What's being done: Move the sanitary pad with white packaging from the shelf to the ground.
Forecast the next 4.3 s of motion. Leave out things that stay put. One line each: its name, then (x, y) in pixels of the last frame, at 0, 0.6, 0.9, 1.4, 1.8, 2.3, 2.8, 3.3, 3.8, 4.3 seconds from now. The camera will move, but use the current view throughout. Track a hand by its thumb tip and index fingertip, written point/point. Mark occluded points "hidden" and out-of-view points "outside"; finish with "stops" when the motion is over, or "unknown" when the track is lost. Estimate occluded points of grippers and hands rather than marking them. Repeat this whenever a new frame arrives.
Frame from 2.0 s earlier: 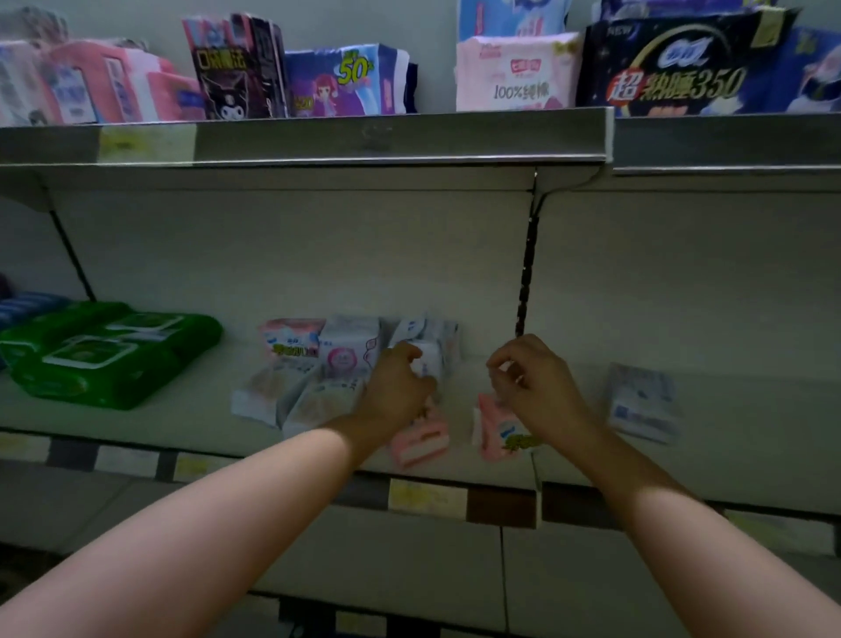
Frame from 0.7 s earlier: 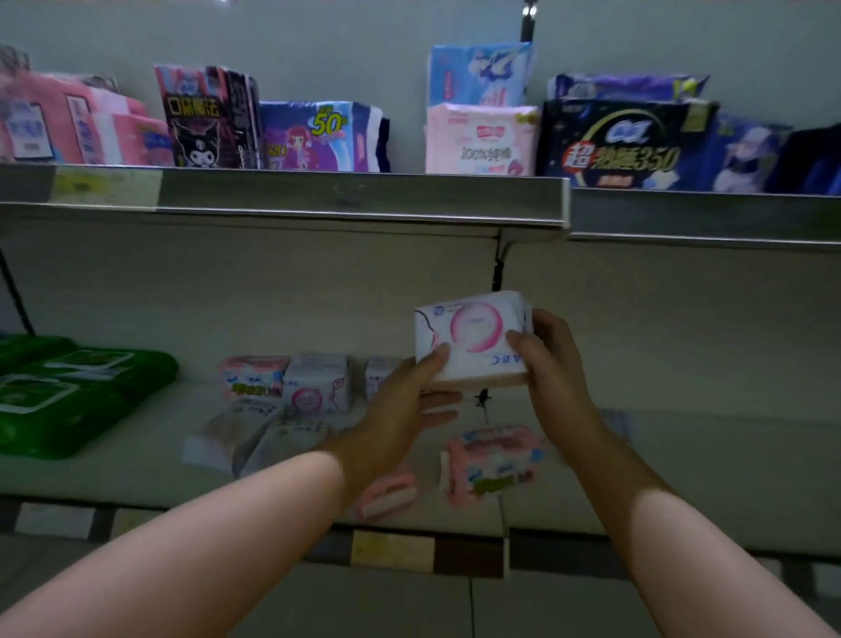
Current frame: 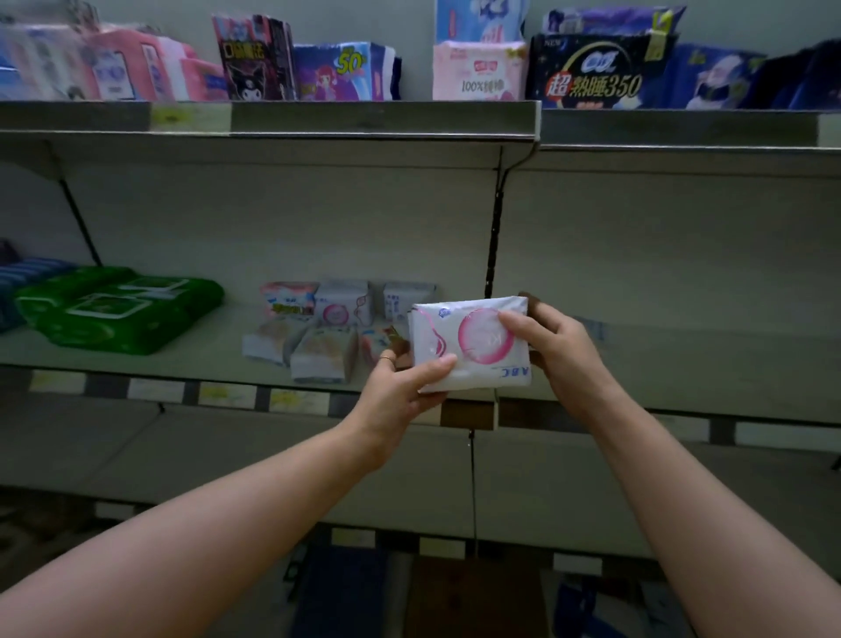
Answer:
white ABC pad pack with pink circle: (470, 345) (250, 431) (251, 564) (392, 592) (417, 612) outside outside stops
left hand: (453, 361)/(439, 344) (206, 507)/(260, 438) (241, 589)/(265, 442) (380, 635)/(377, 537) outside/(399, 595) outside/(396, 634) outside outside unknown
right hand: (495, 312)/(490, 305) (260, 459)/(351, 382) (267, 571)/(325, 443) (429, 621)/(446, 505) outside/(453, 545) outside/(436, 626) outside outside stops

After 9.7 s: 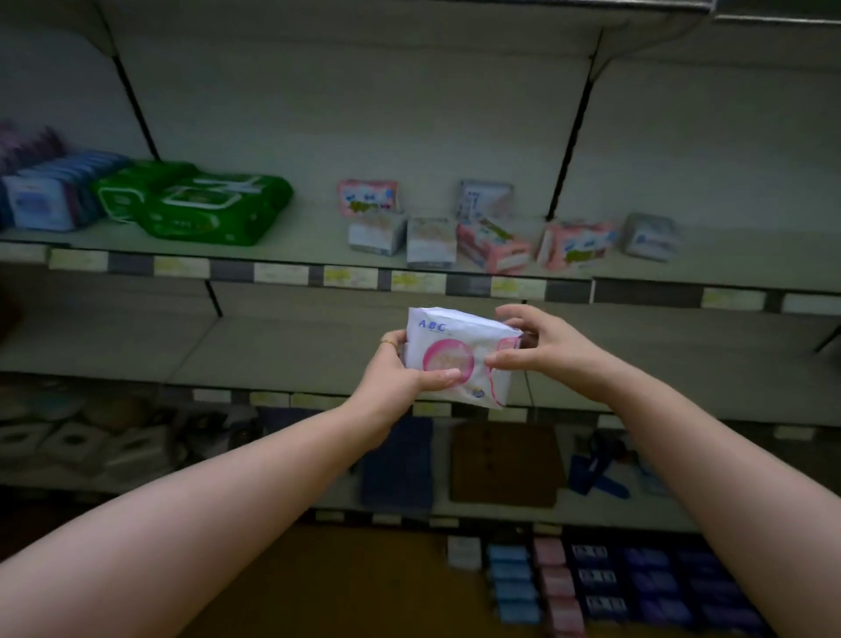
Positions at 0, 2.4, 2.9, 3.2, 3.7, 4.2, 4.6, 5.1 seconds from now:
white ABC pad pack with pink circle: (460, 357) (462, 587) (463, 584) (469, 587) stops
right hand: (484, 363)/(488, 313) (473, 598)/(473, 569) (472, 597)/(473, 565) (469, 570)/(474, 551) (498, 541)/(494, 540) (551, 481)/(544, 479) (547, 421)/(539, 415) (544, 283)/(533, 281)

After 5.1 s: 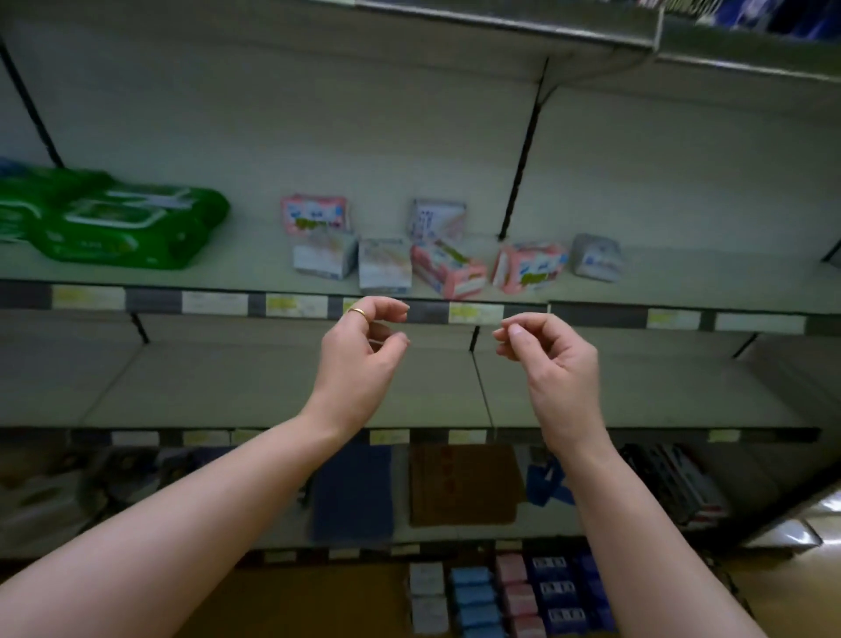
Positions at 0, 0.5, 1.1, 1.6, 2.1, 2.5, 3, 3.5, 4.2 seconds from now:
white and pale peach ABC pad pack: (385, 264) (385, 264) (387, 263) (384, 259) (411, 189) (463, 196) (455, 215) (327, 222) (308, 297)
left hand: (402, 331)/(411, 312) (391, 268)/(397, 250) (391, 266)/(372, 272) (385, 247)/(356, 254) (396, 206)/(372, 164) (447, 206)/(439, 195) (430, 223)/(416, 218) (328, 253)/(318, 259) (274, 279)/(288, 273)
right hand: (510, 324)/(499, 324) (457, 262)/(453, 260) (376, 238)/(383, 216) (365, 237)/(384, 232) (420, 174)/(431, 161) (487, 165)/(485, 180) (489, 203)/(482, 209) (332, 236)/(354, 228) (327, 267)/(334, 256)

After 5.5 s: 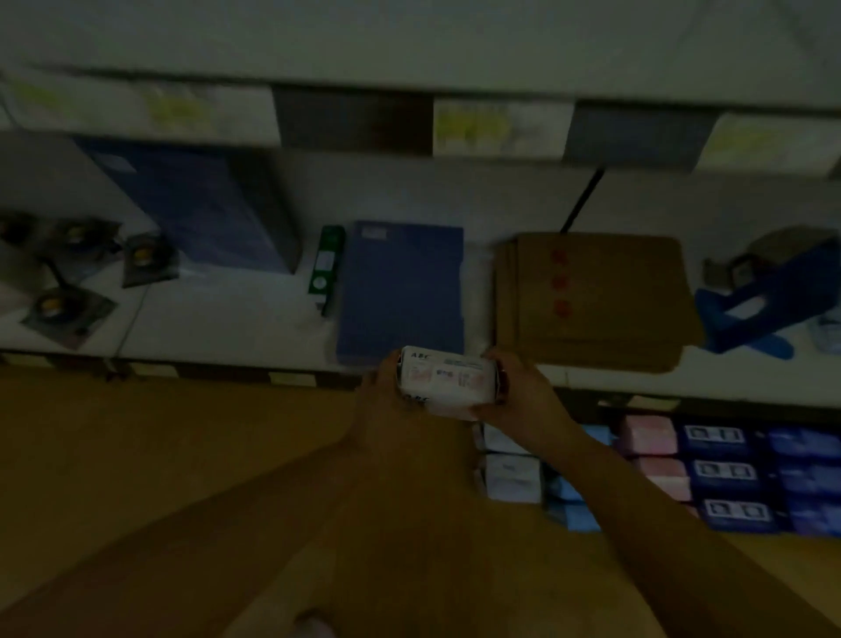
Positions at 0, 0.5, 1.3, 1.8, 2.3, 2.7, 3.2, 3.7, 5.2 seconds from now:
white and pale peach ABC pad pack: (448, 380) (436, 418) (439, 421) (440, 427) (447, 425) stops
right hand: (468, 407)/(479, 353) (445, 429)/(455, 395) (460, 425)/(459, 400) (454, 419)/(459, 397) (486, 371)/(478, 374) (558, 325)/(550, 326) unknown

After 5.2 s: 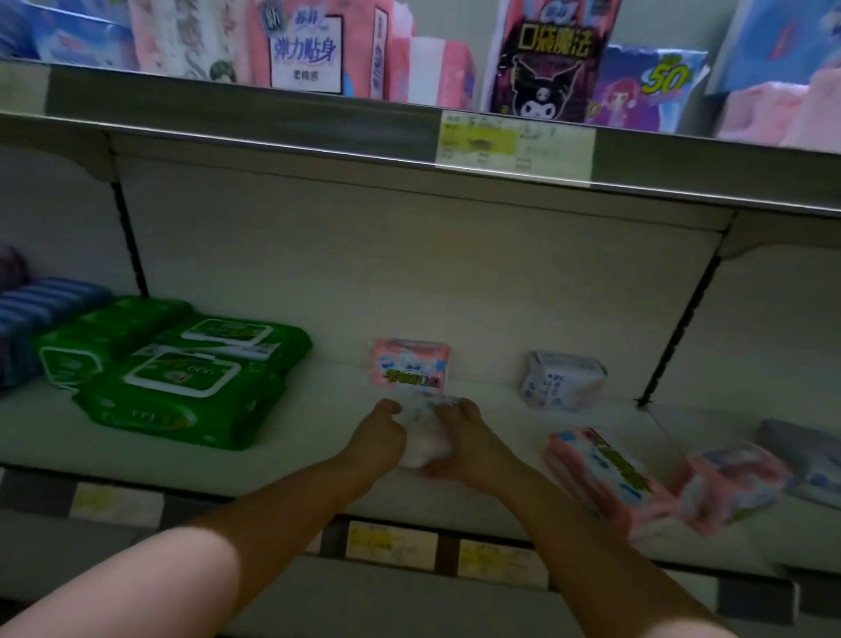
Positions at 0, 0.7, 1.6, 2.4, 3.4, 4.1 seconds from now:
white and pale peach ABC pad pack: (423, 429) (574, 382) hidden outside outside outside
left hand: (393, 438)/(394, 410) (542, 394)/(534, 386) outside outside outside outside
right hand: (414, 475)/(432, 405) (636, 360)/(570, 380) outside outside outside outside

